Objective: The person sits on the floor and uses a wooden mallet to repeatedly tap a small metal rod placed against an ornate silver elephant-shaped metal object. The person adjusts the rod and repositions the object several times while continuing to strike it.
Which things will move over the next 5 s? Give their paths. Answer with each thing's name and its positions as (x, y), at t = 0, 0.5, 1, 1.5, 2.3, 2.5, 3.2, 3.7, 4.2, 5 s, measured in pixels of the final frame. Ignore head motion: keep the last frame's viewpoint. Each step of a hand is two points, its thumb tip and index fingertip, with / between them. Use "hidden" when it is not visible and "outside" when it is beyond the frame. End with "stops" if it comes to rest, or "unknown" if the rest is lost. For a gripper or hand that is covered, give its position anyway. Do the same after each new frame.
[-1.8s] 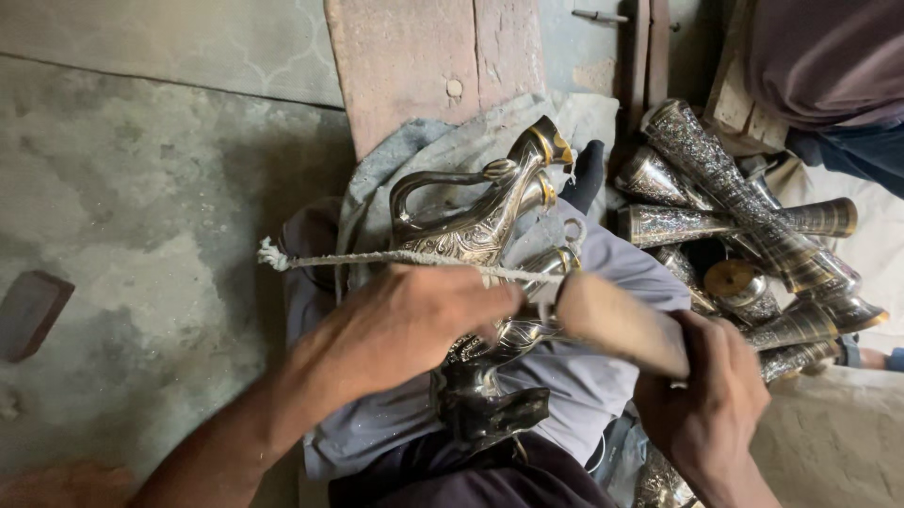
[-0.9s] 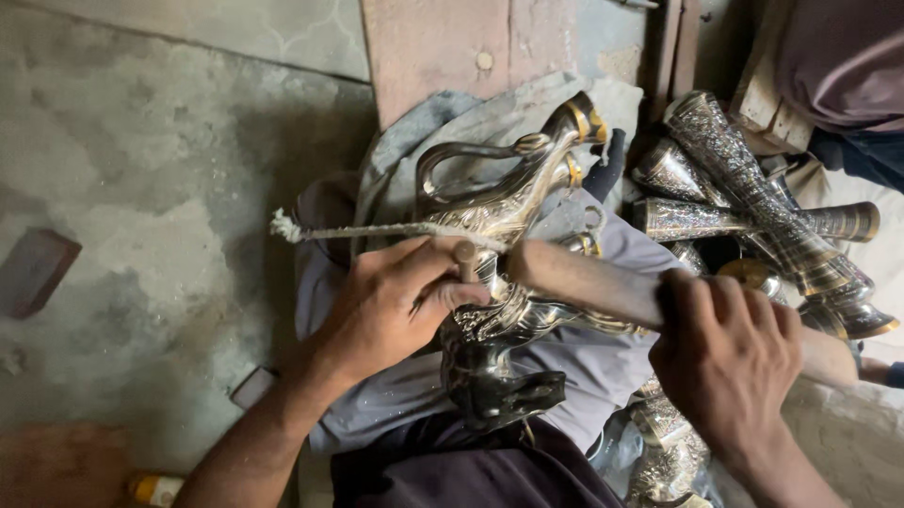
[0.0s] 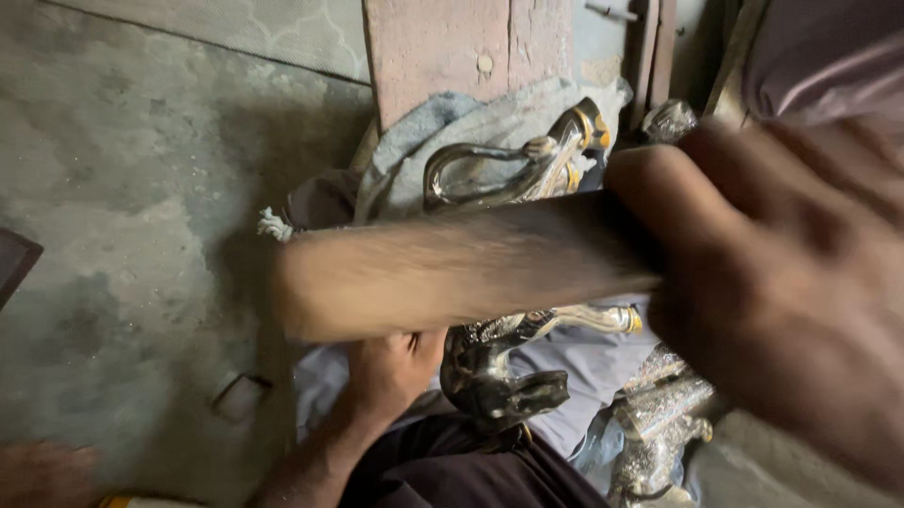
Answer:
wooden mallet: (579, 251) (586, 272) (618, 229) (688, 202) (757, 289) (800, 257) (800, 188) (685, 235) (653, 224) (754, 398)
small metal rod: hidden hidden hidden hidden (564, 241) (558, 227) (570, 236) (441, 279) hidden hidden
left hand: (458, 307)/(440, 296) (442, 323)/(428, 309) (472, 303)/(458, 281) (530, 283)/(515, 259) (564, 272)/(584, 245) (565, 264)/(565, 208) (564, 273)/(571, 224) (497, 288)/(470, 270) (506, 288)/(491, 263) (597, 323)/(638, 327)
right hand: (666, 256)/(643, 204) (431, 297)/(449, 277) (535, 235)/(502, 167) (779, 230)/(746, 148) (767, 299)/(797, 265) (800, 277)/(851, 236) (779, 241)/(790, 207) (761, 244)/(770, 172) (723, 203)/(715, 170) (745, 333)/(781, 330)

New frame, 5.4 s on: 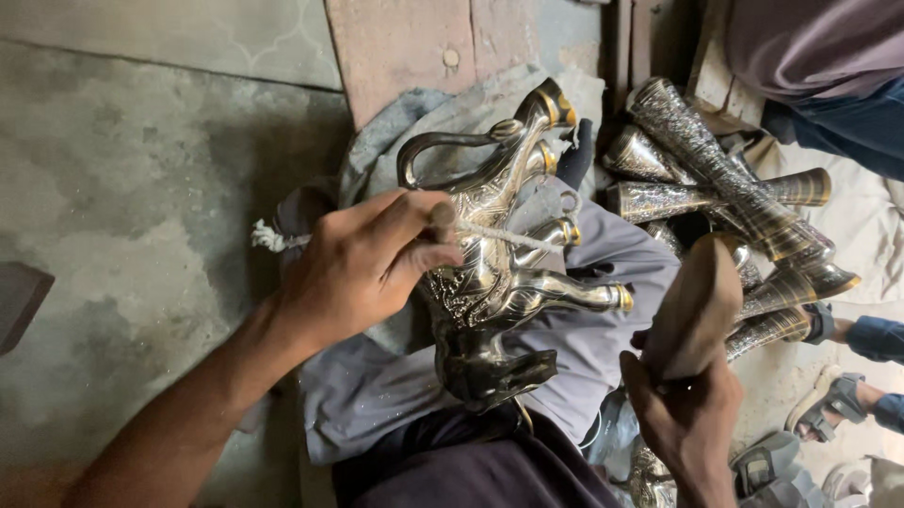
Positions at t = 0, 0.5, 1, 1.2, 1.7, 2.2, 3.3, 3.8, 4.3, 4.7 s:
wooden mallet: (692, 322) (733, 268) (641, 159) (546, 146) (451, 144) (473, 122) (665, 282) (785, 325) (771, 319) (672, 335)
small metal rod: (444, 226) (513, 234) (464, 208) (420, 219) hidden hidden (576, 256) (559, 274) (522, 287) (534, 311)
left hand: (468, 261)/(461, 230) (475, 238)/(513, 224) (447, 235)/(472, 188) (437, 238)/(425, 214) (410, 250)/(390, 255) (424, 247)/(411, 235) (522, 250)/(570, 245) (531, 298)/(555, 266) (509, 308)/(525, 271) (486, 301)/(531, 299)
right hand: (633, 359)/(665, 332) (660, 291)/(701, 263) (666, 202)/(648, 155) (619, 158)/(581, 105) (455, 137)/(437, 101) (453, 122)/(429, 87) (689, 312)/(714, 278) (721, 351)/(767, 318) (696, 340)/(752, 306) (674, 345)/(707, 307)

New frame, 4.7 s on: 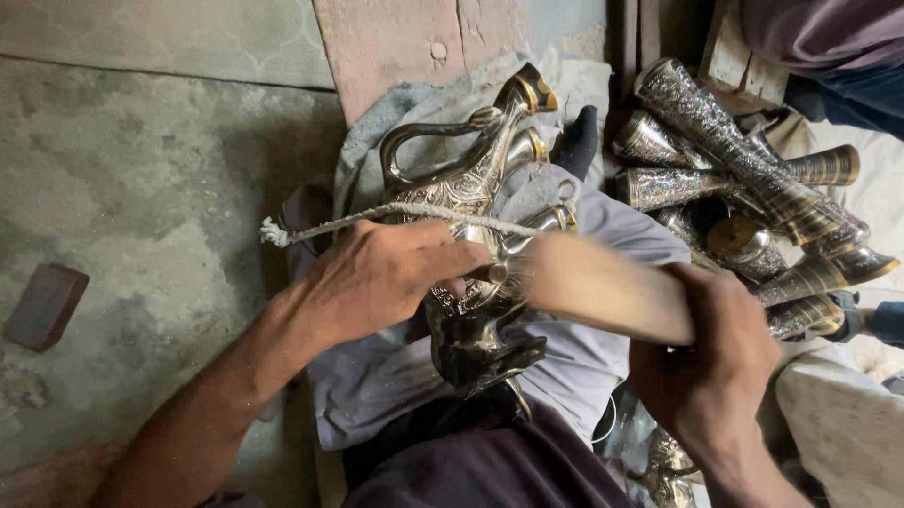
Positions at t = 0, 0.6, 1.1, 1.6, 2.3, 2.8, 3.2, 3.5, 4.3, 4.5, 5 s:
wooden mallet: (636, 296) (685, 207) (658, 40) (621, 105) (733, 98) (710, 178) (675, 60) (604, 126) (700, 32) (589, 106) (587, 144)
small metal rod: (490, 274) (453, 207) (499, 203) hidden hidden hidden (531, 182) (532, 189) (523, 185) (521, 183) (520, 196)
left hand: (441, 264)/(485, 260) (506, 218)/(467, 189) (540, 199)/(497, 189) (530, 218)/(502, 201) (541, 210)/(511, 206) (547, 211)/(523, 199) (559, 200)/(539, 168) (555, 200)/(534, 174) (546, 205)/(526, 179) (546, 206)/(525, 180) (541, 209)/(521, 186)
right hand: (639, 307)/(671, 262) (671, 278)/(709, 244) (773, 110)/(767, 15) (740, 97)/(718, 40) (790, 91)/(759, 18) (796, 195)/(809, 72) (708, 146)/(728, 81) (705, 131)/(691, 84) (678, 130)/(664, 78) (666, 126)/(663, 86) (696, 155)/(667, 101)

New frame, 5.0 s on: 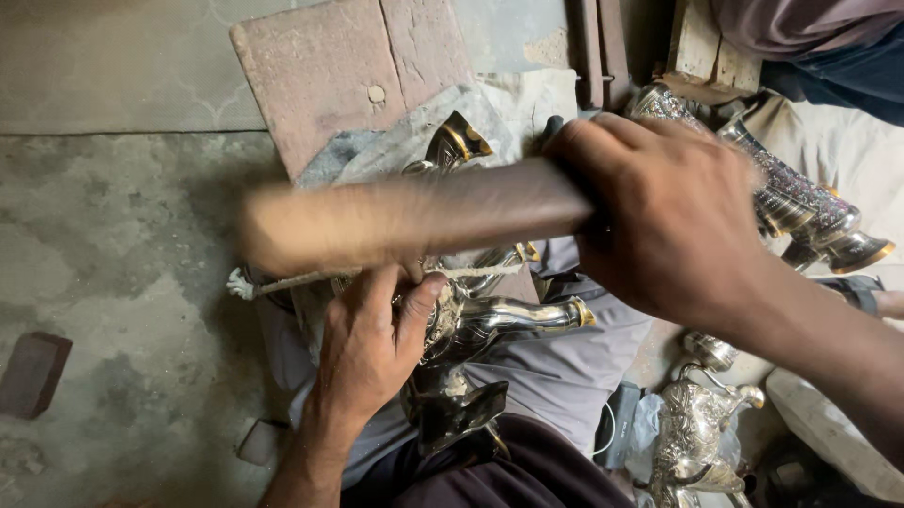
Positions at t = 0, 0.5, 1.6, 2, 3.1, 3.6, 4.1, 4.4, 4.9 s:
wooden mallet: (480, 209) (466, 182) (507, 164) (507, 200) (526, 168) (497, 205) (491, 218) (479, 210) (482, 220)
small metal rod: (414, 271) (407, 262) (440, 284) (432, 278) (434, 269) (428, 275) (421, 282) (417, 281) (413, 283)
left hand: (437, 283)/(415, 260) (437, 281)/(417, 253) (463, 296)/(441, 270) (455, 301)/(445, 271) (447, 293)/(444, 259) (447, 293)/(440, 262) (445, 296)/(433, 266) (440, 299)/(427, 265) (438, 300)/(424, 269)
right hand: (595, 213)/(556, 159) (579, 220)/(569, 180) (613, 254)/(617, 184) (606, 240)/(599, 194) (569, 232)/(564, 192) (579, 220)/(569, 179) (590, 218)/(561, 169) (575, 218)/(562, 180) (582, 240)/(557, 192)

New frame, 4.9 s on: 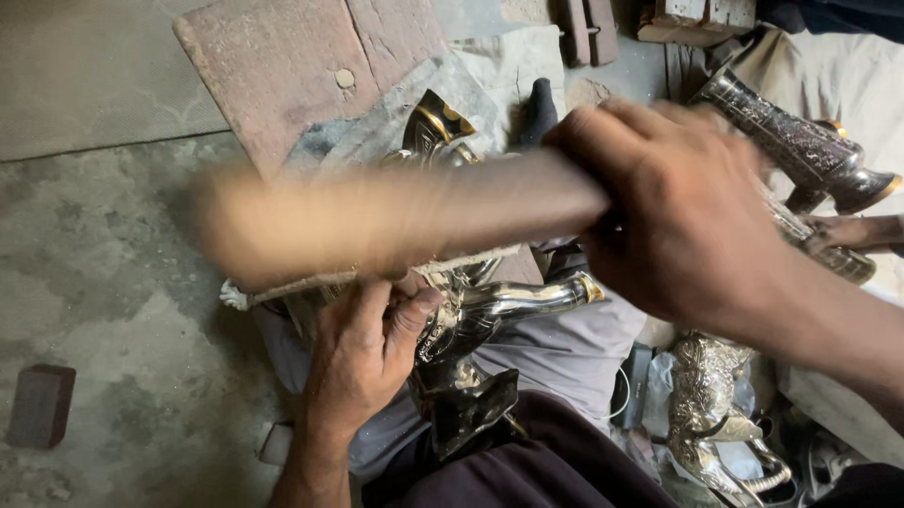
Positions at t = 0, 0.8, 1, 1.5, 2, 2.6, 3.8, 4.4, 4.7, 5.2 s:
wooden mallet: (473, 205) (527, 198) (588, 165) (557, 238) (602, 143) (540, 266) (595, 283) (601, 314) (599, 311) (657, 240)
small metal rod: (405, 282) (383, 301) (408, 322) (401, 314) (401, 312) hidden (289, 307) (342, 423) (320, 415) (318, 312)
ornate silver elephant figure: (398, 279) (398, 279) (398, 279) (398, 279) (398, 279) (398, 279) (410, 309) (435, 289) (427, 291) (410, 274)
white knotted rope: (353, 277) (353, 277) (353, 277) (353, 277) (353, 277) (353, 277) (352, 281) (379, 386) (364, 393) (395, 363)
left hand: (435, 297)/(416, 266) (426, 310)/(403, 286) (441, 327)/(422, 297) (434, 326)/(415, 295) (433, 326)/(414, 296) (435, 328)/(417, 301) (313, 321)/(291, 313) (376, 419)/(354, 410) (341, 428)/(321, 403) (371, 322)/(334, 291)
right hand: (587, 214)/(554, 163) (656, 270)/(639, 168) (665, 302)/(666, 180) (648, 273)/(645, 192) (666, 264)/(648, 180) (651, 255)/(646, 191) (572, 335)/(576, 293) (576, 362)/(581, 312) (569, 361)/(575, 316) (617, 317)/(647, 257)

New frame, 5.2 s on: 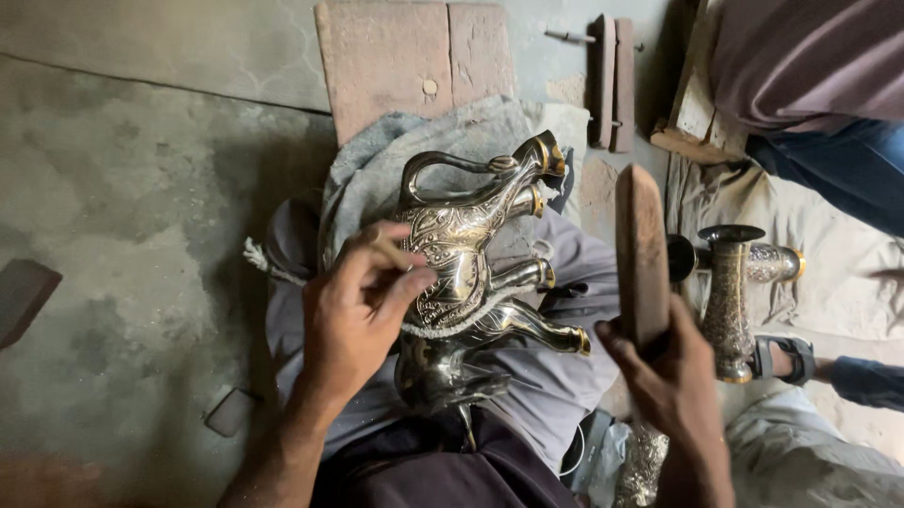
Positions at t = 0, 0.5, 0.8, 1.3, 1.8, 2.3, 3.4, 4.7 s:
wooden mallet: (644, 282) (617, 200) (582, 185) (597, 202) (571, 193) (598, 259) (599, 262) (630, 263)
small metal rod: (391, 254) (429, 227) (433, 229) (434, 231) (436, 235) (418, 255) (447, 278) (439, 281)
left hand: (428, 274)/(409, 242) (450, 250)/(430, 232) (454, 245)/(432, 225) (451, 248)/(433, 231) (453, 250)/(436, 232) (447, 256)/(441, 226) (445, 296)/(466, 254) (443, 294)/(456, 260)
right hand: (604, 335)/(633, 298) (645, 217)/(661, 151) (648, 222)/(623, 134) (661, 214)/(627, 157) (644, 216)/(636, 146) (656, 284)/(645, 208) (641, 272)/(641, 231) (646, 251)/(644, 239)

